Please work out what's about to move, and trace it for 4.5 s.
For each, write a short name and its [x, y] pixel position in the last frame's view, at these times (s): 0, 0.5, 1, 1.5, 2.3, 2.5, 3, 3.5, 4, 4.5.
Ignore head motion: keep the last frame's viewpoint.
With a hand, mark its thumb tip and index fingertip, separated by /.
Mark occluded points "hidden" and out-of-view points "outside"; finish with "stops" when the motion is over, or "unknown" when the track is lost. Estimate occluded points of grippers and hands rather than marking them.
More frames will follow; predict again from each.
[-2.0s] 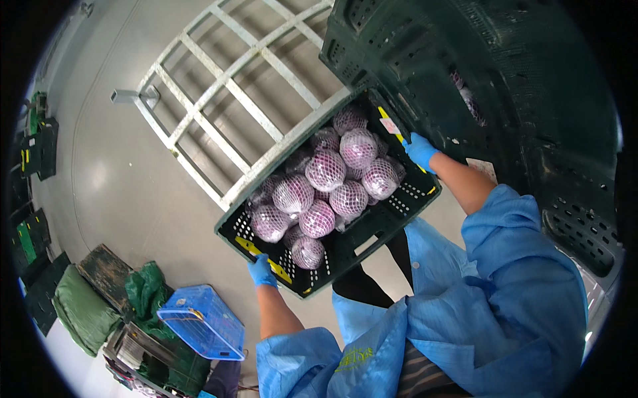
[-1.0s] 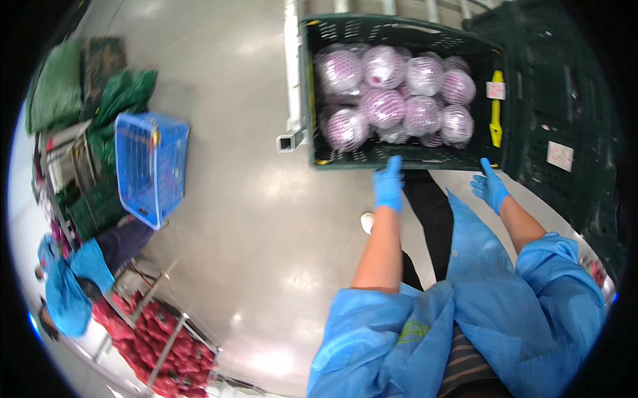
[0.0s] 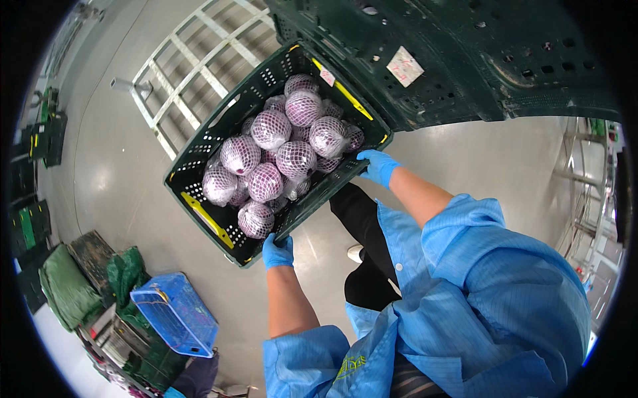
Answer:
dark green crate of wrapped red cabbages: [279, 154] [280, 153] [280, 155] [279, 163] [234, 180] [234, 180] [234, 180] hidden hidden hidden
left hand: [271, 233]/[274, 229] [271, 236]/[273, 233] [274, 239]/[276, 235] [274, 293]/[281, 293] [251, 341]/[259, 336] [230, 357]/[237, 351] [220, 364]/[227, 359] [109, 294]/[113, 292] [45, 243]/[49, 242] [25, 238]/[27, 238]
right hand: [358, 153]/[357, 154] [359, 157]/[358, 157] [361, 179]/[362, 168] [380, 144]/[380, 148] [273, 252]/[278, 245] [278, 240]/[287, 235] [150, 242]/[158, 237] [103, 180]/[108, 174] [53, 159]/[56, 154] [43, 179]/[45, 176]

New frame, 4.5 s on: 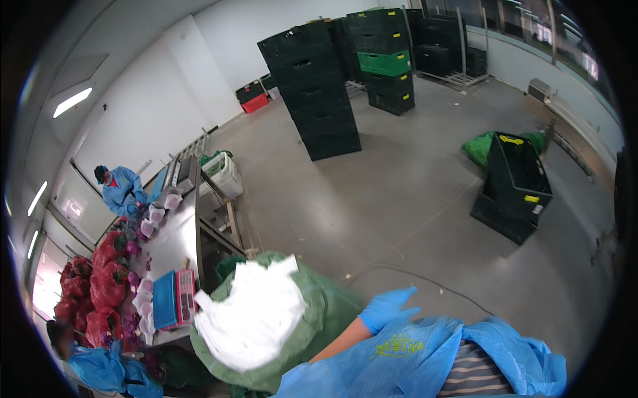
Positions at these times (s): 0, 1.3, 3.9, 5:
empty dark green crate with yellow handles: hidden hidden [281, 83] [287, 94]
left hand: [416, 311]/[413, 288] [281, 117]/[279, 121] [259, 112]/[260, 117] [251, 118]/[252, 123]
right hand: [479, 326]/[479, 324] [320, 84]/[323, 83] unknown

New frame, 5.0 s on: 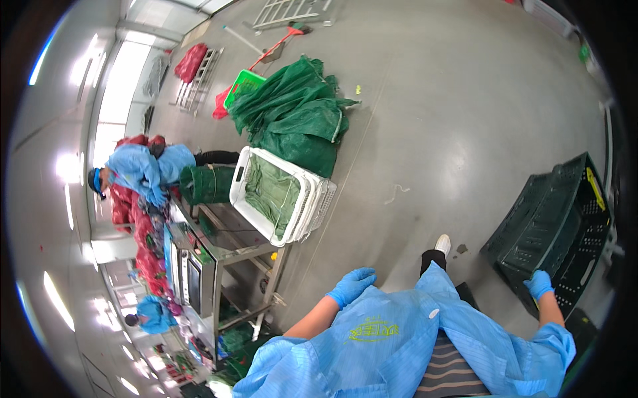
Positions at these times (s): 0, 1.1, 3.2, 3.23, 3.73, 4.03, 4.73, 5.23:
empty dark green crate with yellow handles: [553, 234] [208, 197] [189, 226] stops
red cabbage in white foam net: [182, 306] [182, 306] [182, 306] [182, 306] [202, 292] [185, 304] [163, 272] [163, 272]
left hand: [374, 277]/[372, 273] [251, 231]/[263, 229] [164, 340]/[160, 333] [164, 336]/[161, 329] [194, 293]/[202, 291] [186, 303]/[190, 295] [160, 270]/[164, 265] [164, 272]/[167, 267]
right hand: [528, 282]/[535, 276] [225, 229]/[216, 214] [173, 276]/[165, 274] [172, 280]/[164, 279] [181, 304]/[178, 300] [177, 305]/[174, 295] [158, 265]/[165, 263] [163, 270]/[170, 262]

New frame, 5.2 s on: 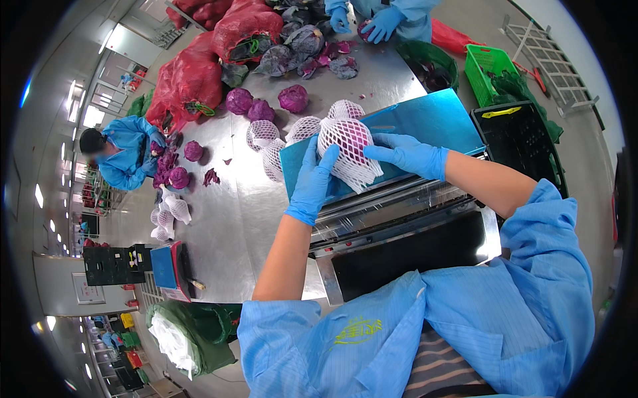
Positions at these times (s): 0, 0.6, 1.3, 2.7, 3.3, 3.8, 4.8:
red cabbage in white foam net: [347, 149] [351, 156] [351, 156] [418, 273] [399, 270] [384, 290] [505, 253]
sheet of clear plastic wrap: [399, 207] [388, 210] [309, 124] [407, 262] [428, 267] [384, 298] [510, 256]
left hand: [336, 148]/[323, 134] [318, 226]/[343, 211] [243, 124]/[239, 100] [373, 267]/[391, 265] [398, 269]/[376, 241] [384, 287]/[386, 264] [481, 269]/[476, 220]
right hand: [364, 151]/[364, 140] [462, 178]/[440, 185] [373, 117]/[353, 59] [426, 282]/[423, 258] [473, 263]/[467, 264] [378, 318]/[371, 284] [522, 262]/[523, 223]

